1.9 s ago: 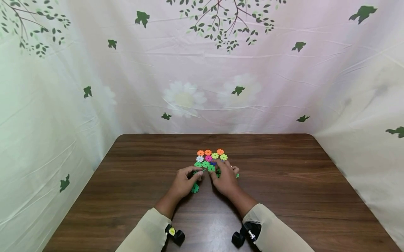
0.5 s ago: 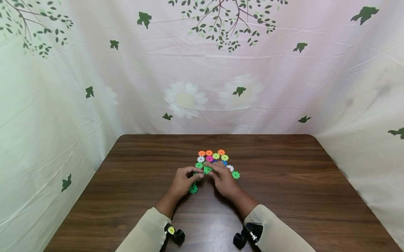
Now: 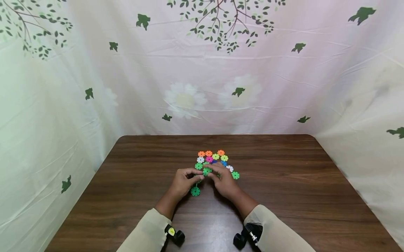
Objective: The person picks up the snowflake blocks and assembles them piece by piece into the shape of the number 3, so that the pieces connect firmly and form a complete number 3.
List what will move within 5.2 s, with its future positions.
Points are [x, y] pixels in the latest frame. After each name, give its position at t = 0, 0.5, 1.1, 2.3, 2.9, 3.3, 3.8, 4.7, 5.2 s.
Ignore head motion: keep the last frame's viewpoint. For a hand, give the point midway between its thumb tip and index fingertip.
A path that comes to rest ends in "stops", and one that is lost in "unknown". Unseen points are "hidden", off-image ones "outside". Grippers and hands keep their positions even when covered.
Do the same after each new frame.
right hand: [207, 172] [210, 169] [218, 177] [217, 181] [218, 173] [218, 172] [218, 173] [217, 177] [219, 176]

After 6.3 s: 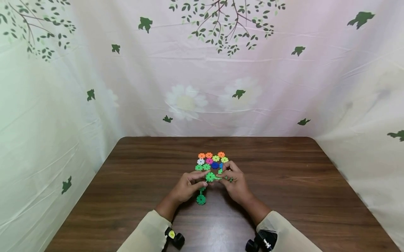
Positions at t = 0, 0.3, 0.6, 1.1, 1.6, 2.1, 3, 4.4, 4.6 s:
green snowflake block: [210, 177] [210, 178] [205, 175] [202, 173] stops
green snowflake block: [217, 178] [216, 178] [212, 175] [208, 172] stops
left hand: [212, 178] [212, 178] [208, 177] [205, 173] [205, 172] [206, 172] stops
right hand: [219, 180] [218, 180] [219, 177] [223, 176] [223, 174] [223, 174] [223, 175] [219, 170] [218, 172]

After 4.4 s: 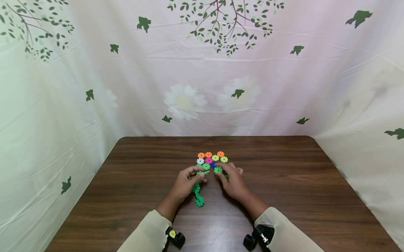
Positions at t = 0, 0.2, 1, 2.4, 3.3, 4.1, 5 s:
green snowflake block: [218, 170] [216, 171] [215, 170] [210, 171] [206, 167] stops
right hand: [219, 170] [218, 171] [216, 171] [217, 174] [227, 178] stops

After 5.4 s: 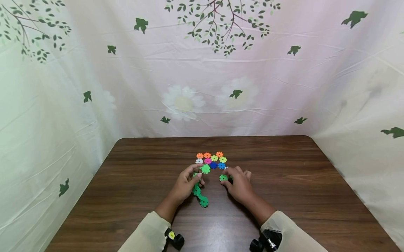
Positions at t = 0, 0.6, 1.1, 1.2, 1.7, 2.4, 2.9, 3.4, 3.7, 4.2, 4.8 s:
chain of green snowflake blocks: [198, 193] [199, 194] [199, 194] [200, 195] [200, 194] [201, 194] [203, 196] [204, 195] [206, 191] [204, 179] [206, 179]
green snowflake block: [206, 169] [205, 169] [207, 169] [207, 170] [208, 171] [210, 171] [211, 172] [211, 173] [208, 169] [201, 165] [198, 165]
green snowflake block: [223, 178] [221, 175] [219, 174] [219, 174] [219, 173] [218, 173] [218, 174] [217, 175] [215, 171] [208, 163] [204, 163]
right hand: [224, 181] [221, 175] [221, 176] [220, 175] [220, 174] [221, 173] [219, 175] [218, 176] [219, 172] [225, 169] [232, 174]

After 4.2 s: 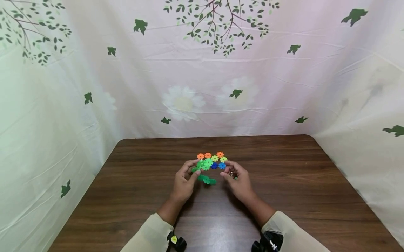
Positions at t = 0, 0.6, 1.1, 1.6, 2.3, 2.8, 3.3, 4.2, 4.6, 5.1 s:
chain of green snowflake blocks: [205, 179] [207, 180] [207, 180] [205, 183] [207, 185] [209, 185] [211, 187] stops
green snowflake block: [201, 165] [198, 166] [197, 166] [196, 167] [197, 169] [198, 170] [201, 172] stops
green snowflake block: [208, 163] [205, 164] [203, 164] [203, 166] [204, 167] [205, 169] [208, 171] [211, 173] stops
green snowflake block: hidden [235, 175] [234, 176] [231, 175] [221, 173] [220, 171] [220, 170] [218, 171] stops
left hand: [202, 167] [201, 167] [200, 167] [201, 167] [204, 169] [207, 170] [210, 173] [213, 175] stops
right hand: [225, 169] [233, 175] [236, 179] [232, 177] [223, 175] [223, 175] [222, 175] [222, 177] stops

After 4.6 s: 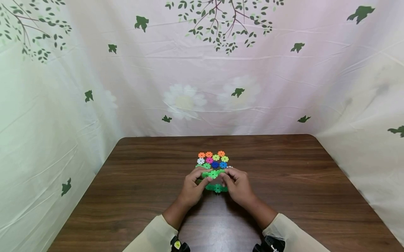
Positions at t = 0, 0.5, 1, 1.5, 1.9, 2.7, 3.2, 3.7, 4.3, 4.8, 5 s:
chain of green snowflake blocks: [214, 188] [214, 188] [213, 187] [208, 182] [205, 181] [199, 179] stops
green snowflake block: [205, 175] [204, 174] [202, 173] [194, 169] [190, 167] [184, 165] stops
green snowflake block: [213, 174] [212, 173] [208, 171] [200, 167] [195, 165] [189, 162] stops
green snowflake block: [219, 172] [218, 171] [214, 169] [205, 165] [200, 163] [193, 159] stops
left hand: [215, 176] [216, 175] [212, 172] [203, 167] [199, 164] [193, 160] stops
right hand: [224, 179] [222, 178] [221, 177] [224, 168] [227, 163] [213, 162] [208, 164] [208, 166] [208, 168] [208, 165] [208, 161]

